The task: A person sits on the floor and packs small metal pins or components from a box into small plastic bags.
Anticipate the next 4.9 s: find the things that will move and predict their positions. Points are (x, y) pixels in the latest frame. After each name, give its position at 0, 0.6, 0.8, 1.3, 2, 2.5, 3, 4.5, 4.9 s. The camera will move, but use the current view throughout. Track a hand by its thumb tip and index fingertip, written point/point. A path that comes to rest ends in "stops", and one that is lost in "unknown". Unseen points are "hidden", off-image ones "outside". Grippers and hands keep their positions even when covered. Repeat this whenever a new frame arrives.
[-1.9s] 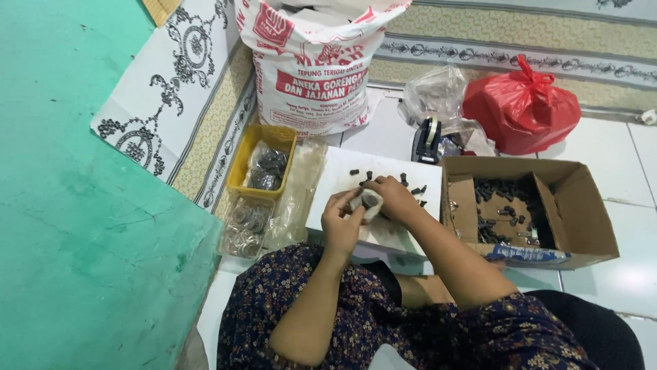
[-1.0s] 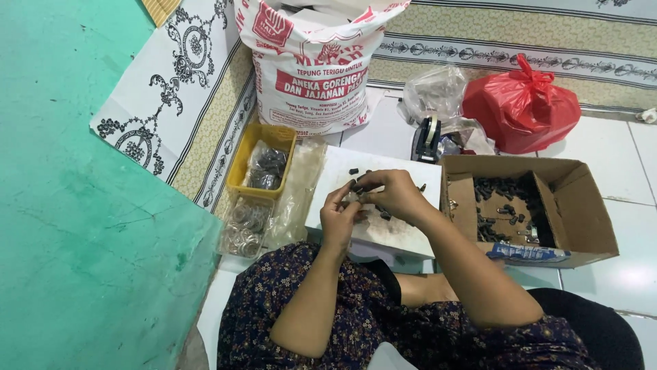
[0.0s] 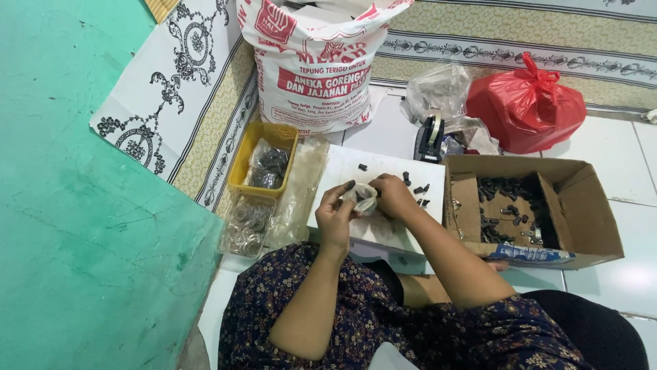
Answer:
small clear plastic bag: (360, 199) (358, 198) (362, 204) (347, 195) (349, 192) (358, 197) (362, 196) (368, 207) (366, 208)
left hand: (355, 202)/(353, 182) (363, 202)/(354, 181) (363, 199)/(352, 180) (345, 200)/(339, 178) (347, 196)/(340, 175) (358, 198)/(351, 176) (360, 198)/(353, 177) (370, 202)/(363, 182) (353, 199)/(348, 180)
right hand: (372, 197)/(370, 188) (364, 199)/(357, 176) (361, 199)/(353, 177) (361, 183)/(359, 164) (367, 202)/(364, 200) (368, 185)/(363, 167) (383, 216)/(381, 192) (381, 198)/(366, 179) (420, 206)/(421, 179)

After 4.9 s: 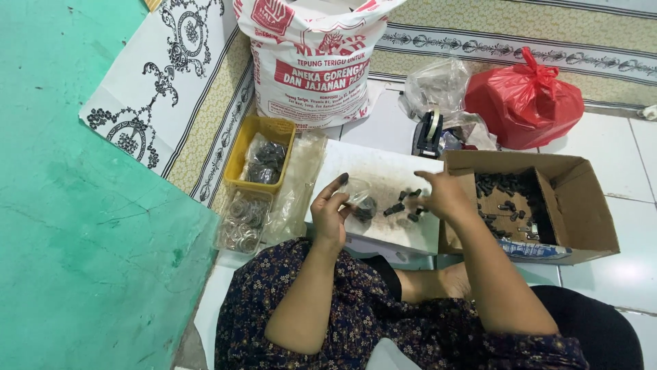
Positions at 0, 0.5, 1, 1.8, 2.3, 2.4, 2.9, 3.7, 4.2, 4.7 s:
small clear plastic bag: (360, 203) (374, 203) (372, 202) (369, 206) (366, 201) (366, 202) (365, 204) (402, 212) (404, 210) (398, 210)
small black component: hidden hidden (403, 223) (403, 223) (402, 218) (400, 220) (377, 192) hidden hidden hidden
left hand: (347, 195)/(343, 176) (369, 206)/(368, 183) (365, 205)/(364, 185) (368, 203)/(363, 180) (364, 198)/(359, 176) (363, 198)/(359, 176) (364, 198)/(361, 178) (373, 196)/(370, 193) (407, 193)/(400, 165) (403, 231)/(389, 215)
right hand: (415, 202)/(417, 175) (389, 210)/(389, 196) (398, 207)/(390, 196) (374, 197)/(366, 175) (399, 231)/(397, 214) (399, 227)/(398, 219) (376, 190)/(378, 175) (418, 188)/(402, 185) (430, 198)/(441, 195) (419, 203)/(426, 166)

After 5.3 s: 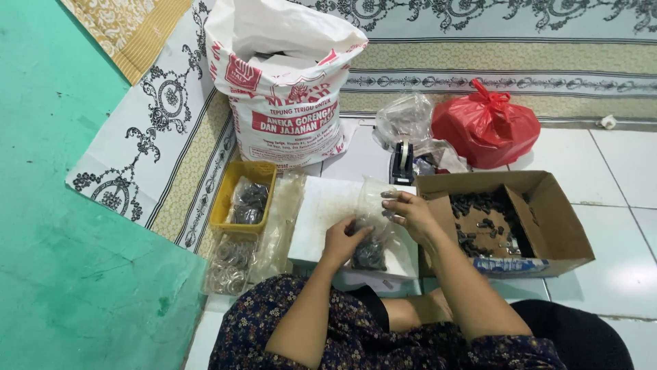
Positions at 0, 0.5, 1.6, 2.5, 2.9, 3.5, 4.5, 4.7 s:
left hand: (373, 227)/(358, 221) (359, 203)/(365, 200) (354, 203)/(357, 196) (365, 206)/(349, 185) (358, 220)/(357, 206) (354, 212)/(360, 212) (366, 224)/(363, 207) (365, 223)/(363, 206)
right hand: (382, 206)/(385, 198) (383, 186)/(384, 173) (385, 197)/(385, 193) (372, 210)/(377, 200) (379, 216)/(380, 210) (373, 221)/(374, 198) (407, 159)/(421, 157) (402, 163)/(420, 157)

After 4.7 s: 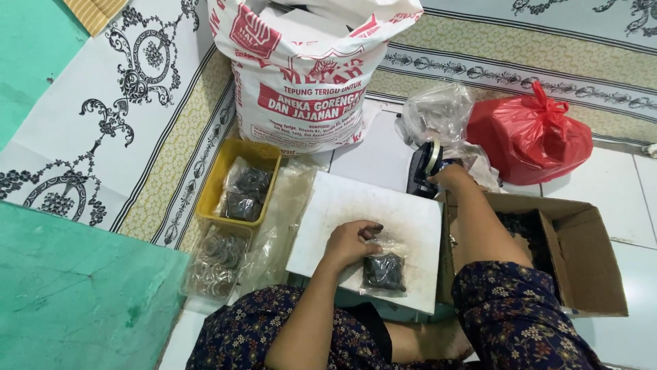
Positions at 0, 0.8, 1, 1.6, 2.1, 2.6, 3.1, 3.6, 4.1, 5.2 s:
small clear plastic bag: (384, 270) (381, 267) (382, 267) (383, 267) (381, 268) (381, 269) (380, 269) (380, 268) (382, 269) (386, 253)
strip of clear tape: hidden hidden hidden (426, 189) (424, 201) (385, 244) (382, 249) hidden hidden hidden
left hand: (380, 254)/(379, 230) (378, 251)/(377, 227) (379, 251)/(378, 227) (379, 250)/(378, 227) (378, 252)/(375, 227) (378, 251)/(377, 227) (379, 253)/(378, 228) (379, 253)/(377, 228) (381, 248)/(378, 230) (373, 236)/(354, 240)
right hand: (427, 182)/(447, 177) (424, 194)/(443, 181) (434, 191)/(448, 185) (436, 190)/(443, 186) (422, 200)/(426, 199) (391, 249)/(394, 247) (391, 253)/(395, 248) (383, 248)/(393, 233) (382, 281)/(410, 236) (407, 250)/(413, 236)

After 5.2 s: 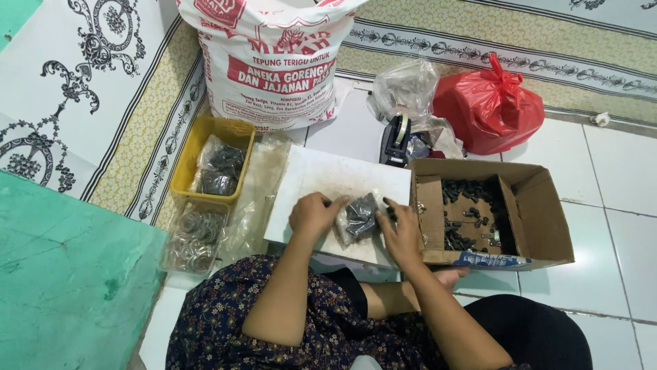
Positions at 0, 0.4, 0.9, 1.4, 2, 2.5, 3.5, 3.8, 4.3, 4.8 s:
small clear plastic bag: (359, 217) (368, 217) (377, 212) (369, 211) (271, 169) (207, 155) (211, 170) stops
left hand: (346, 202)/(330, 208) (361, 198)/(356, 198) (376, 219)/(367, 212) (374, 219)/(362, 207) (258, 163)/(242, 155) (190, 161)/(169, 157) (344, 203)/(351, 190) (383, 230)/(390, 221) (455, 222)/(459, 216) (446, 223)/(445, 218)
right hand: (380, 215)/(385, 202) (372, 227)/(394, 199) (388, 211)/(394, 194) (380, 215)/(387, 199) (277, 176)/(284, 152) (222, 165)/(217, 150) (392, 204)/(387, 192) (473, 217)/(475, 208) (461, 220)/(460, 214) (460, 223)/(454, 225)

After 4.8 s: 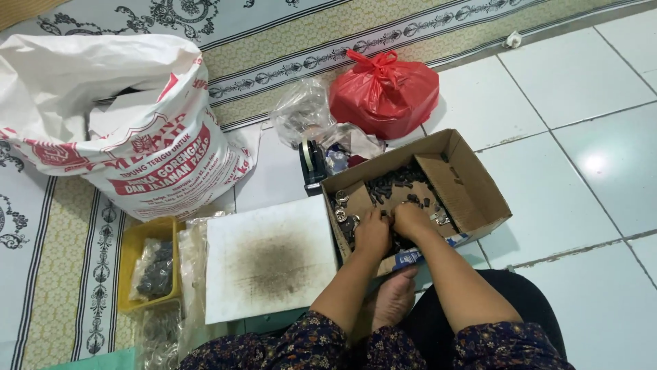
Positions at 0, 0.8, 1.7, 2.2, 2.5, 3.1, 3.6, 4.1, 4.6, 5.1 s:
small bunch of black components on a metal pin: hidden (386, 210) (381, 213) (370, 223) (369, 227) (366, 229) (356, 249) (301, 283) (237, 275) (240, 275)
left hand: (385, 226)/(383, 221) (385, 209)/(380, 206) (381, 218)/(376, 215) (366, 222)/(367, 219) (366, 224)/(367, 221) (362, 230)/(360, 225) (353, 248)/(351, 244) (295, 280)/(295, 276) (233, 277)/(230, 274) (229, 271)/(224, 268)
right hand: (399, 220)/(396, 222) (389, 202)/(392, 198) (384, 209)/(382, 207) (373, 213)/(373, 209) (374, 216)/(373, 211) (374, 229)/(372, 222) (361, 246)/(361, 239) (304, 275)/(305, 270) (244, 271)/(242, 265) (276, 265)/(271, 250)

